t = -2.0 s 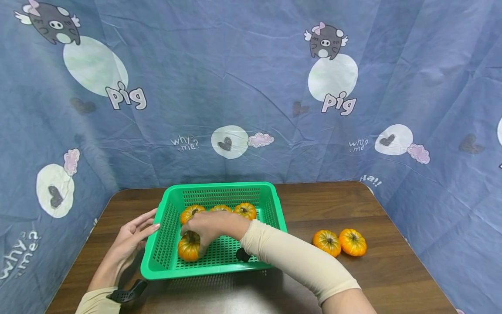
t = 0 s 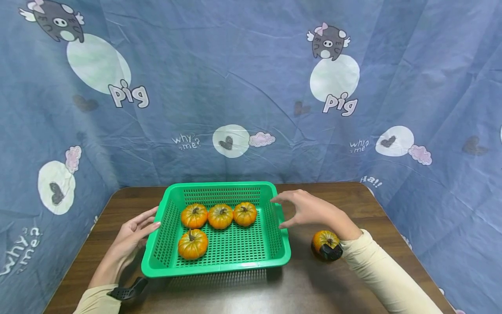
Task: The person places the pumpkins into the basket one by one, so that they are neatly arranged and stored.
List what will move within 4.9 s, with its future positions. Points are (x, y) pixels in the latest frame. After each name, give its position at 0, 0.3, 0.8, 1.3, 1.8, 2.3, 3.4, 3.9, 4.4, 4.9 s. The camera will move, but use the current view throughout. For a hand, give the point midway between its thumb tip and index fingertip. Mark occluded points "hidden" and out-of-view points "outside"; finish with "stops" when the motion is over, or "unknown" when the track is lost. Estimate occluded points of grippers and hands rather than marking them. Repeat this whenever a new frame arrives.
small orange pumpkin: (326, 243) (326, 243) (326, 243) (326, 242) (325, 243) (320, 240) (308, 220) (293, 216) (273, 217) (256, 221)
right hand: (268, 214) (285, 224) (307, 238) (313, 242) (311, 243) (308, 239) (296, 220) (282, 216) (262, 218) (245, 222)

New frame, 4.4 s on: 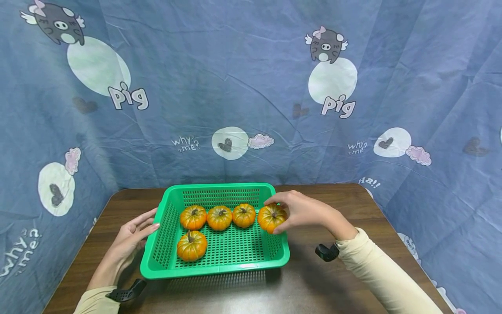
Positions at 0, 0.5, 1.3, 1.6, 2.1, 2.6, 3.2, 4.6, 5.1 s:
small orange pumpkin: (272, 218) (255, 223) (232, 234) (226, 238) (220, 243) stops
right hand: (261, 219) (244, 223) (222, 235) (217, 240) (213, 245) (214, 248) (210, 246) (242, 205) (276, 205)

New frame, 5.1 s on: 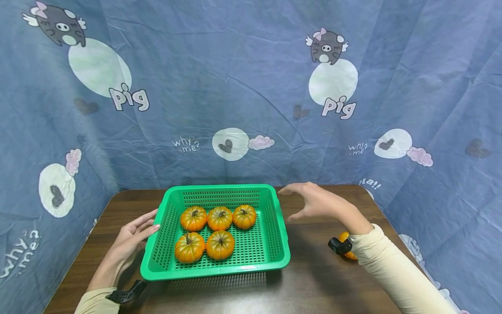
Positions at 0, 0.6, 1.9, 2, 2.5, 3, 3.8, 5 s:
small orange pumpkin: (351, 245) (351, 245) (351, 244) (351, 245) (347, 243) (338, 236) (313, 219) (273, 216)
right hand: (276, 206) (308, 218) (341, 239) (341, 240) (338, 238) (329, 231) (303, 217) (262, 216)

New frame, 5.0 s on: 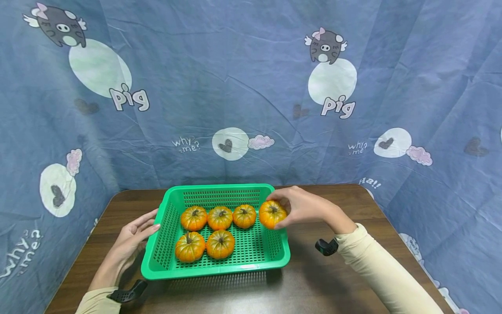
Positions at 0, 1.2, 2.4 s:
small orange pumpkin: (273, 215) (248, 234) (250, 243)
right hand: (262, 215) (238, 237) (239, 246)

